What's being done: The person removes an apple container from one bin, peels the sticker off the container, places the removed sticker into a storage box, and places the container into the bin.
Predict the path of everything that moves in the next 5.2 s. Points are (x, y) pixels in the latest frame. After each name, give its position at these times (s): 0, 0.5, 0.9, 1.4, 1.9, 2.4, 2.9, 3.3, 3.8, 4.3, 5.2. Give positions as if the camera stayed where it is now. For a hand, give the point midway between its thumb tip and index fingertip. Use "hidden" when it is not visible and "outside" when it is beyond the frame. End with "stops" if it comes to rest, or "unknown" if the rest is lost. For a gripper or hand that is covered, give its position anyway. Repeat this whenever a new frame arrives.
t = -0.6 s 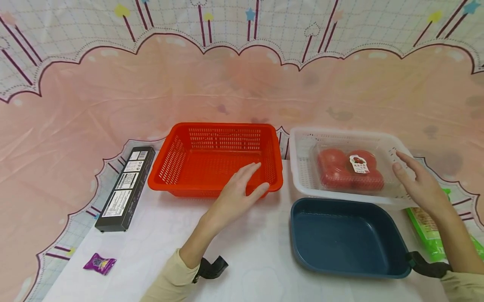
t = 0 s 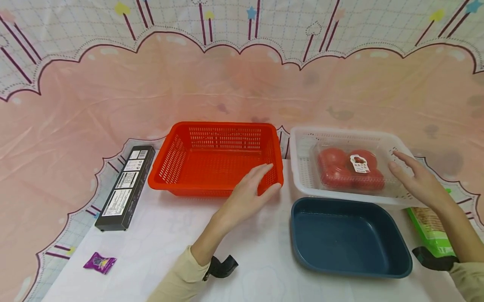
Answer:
clear plastic container of red apples: (351, 168) (351, 168) (351, 168) (351, 168) (351, 168) (351, 168) (351, 168) (349, 167) (356, 166) (359, 165) (365, 162)
white fruit label sticker: (360, 164) (360, 164) (360, 164) (360, 164) (360, 164) (360, 164) (360, 164) (358, 163) (362, 161) (365, 159) (370, 156)
left hand: (271, 175) (282, 176) (290, 173) (298, 169) stops
right hand: (387, 157) (383, 157) (382, 156) (380, 157) (376, 160) (376, 162) (375, 162) (377, 160) (384, 155) unknown

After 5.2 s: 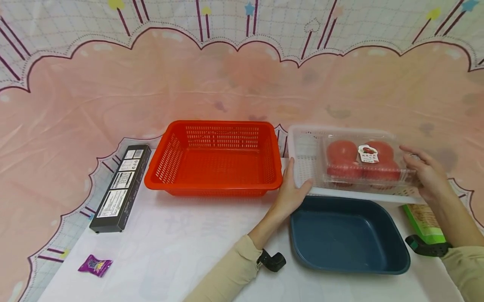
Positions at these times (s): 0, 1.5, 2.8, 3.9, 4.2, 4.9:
clear plastic container of red apples: (363, 160) (366, 161) (357, 160) (327, 165) (318, 167) (302, 178)
white fruit label sticker: (368, 154) (373, 154) (364, 154) (334, 160) (326, 162) (309, 173)
left hand: (297, 167) (297, 167) (299, 150) (281, 145) (270, 147) (251, 154)
right hand: (396, 150) (408, 152) (397, 153) (368, 159) (363, 163) (347, 172)

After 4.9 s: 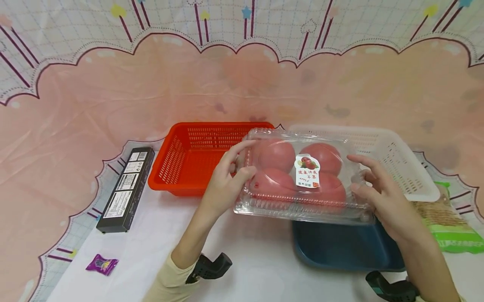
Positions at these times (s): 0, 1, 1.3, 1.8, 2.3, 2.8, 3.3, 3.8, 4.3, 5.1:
clear plastic container of red apples: (301, 177) (263, 202) (256, 210) (244, 221) (238, 226) (232, 230) (229, 236) (226, 235) stops
white fruit label sticker: (307, 171) (269, 197) (263, 205) (251, 216) (244, 223) (238, 228) (235, 234) (232, 233) (232, 229) (230, 229)
left hand: (250, 154) (214, 182) (209, 193) (201, 206) (198, 210) (198, 217) (196, 222) stops
right hand: (346, 170) (305, 197) (297, 202) (282, 214) (272, 220) (263, 226) (258, 230) (255, 232) (255, 228) (251, 226)

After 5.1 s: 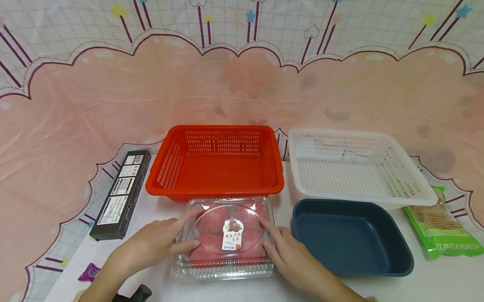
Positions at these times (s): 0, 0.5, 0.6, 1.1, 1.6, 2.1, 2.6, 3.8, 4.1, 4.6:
left hand: (198, 228) (204, 230) (205, 230) (204, 231) (209, 229) (212, 229) (212, 228) (199, 222) (196, 220) (196, 218)
right hand: (253, 231) (255, 236) (254, 237) (227, 229) (220, 228) (216, 227) (218, 224) stops

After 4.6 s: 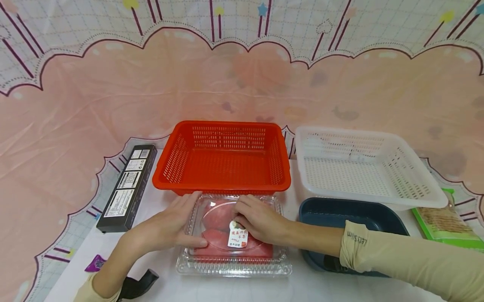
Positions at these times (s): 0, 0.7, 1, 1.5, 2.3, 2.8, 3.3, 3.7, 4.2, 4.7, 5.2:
white fruit label sticker: (238, 234) (239, 235) (238, 235) (238, 235) (238, 235) (238, 236) (239, 236) (239, 237) (241, 237) (243, 237) (246, 240)
right hand: (228, 222) (231, 222) (232, 223) (234, 223) (238, 228) (240, 231) (243, 234) (245, 235) (247, 239) (250, 242) (255, 247)

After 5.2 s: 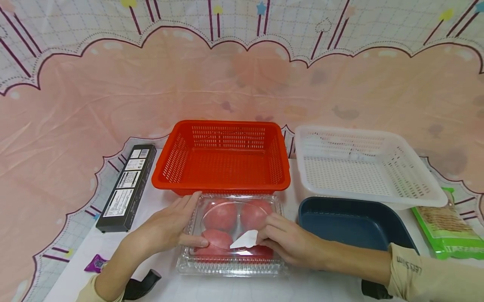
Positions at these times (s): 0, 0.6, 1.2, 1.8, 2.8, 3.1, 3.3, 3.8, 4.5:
white fruit label sticker: (245, 240) (251, 245) (302, 217) (337, 226) (334, 235) (333, 235) (334, 236) (336, 238) (338, 239)
right hand: (254, 247) (261, 246) (301, 216) (333, 233) (325, 234) (321, 238) (322, 241) (334, 242) (338, 230)

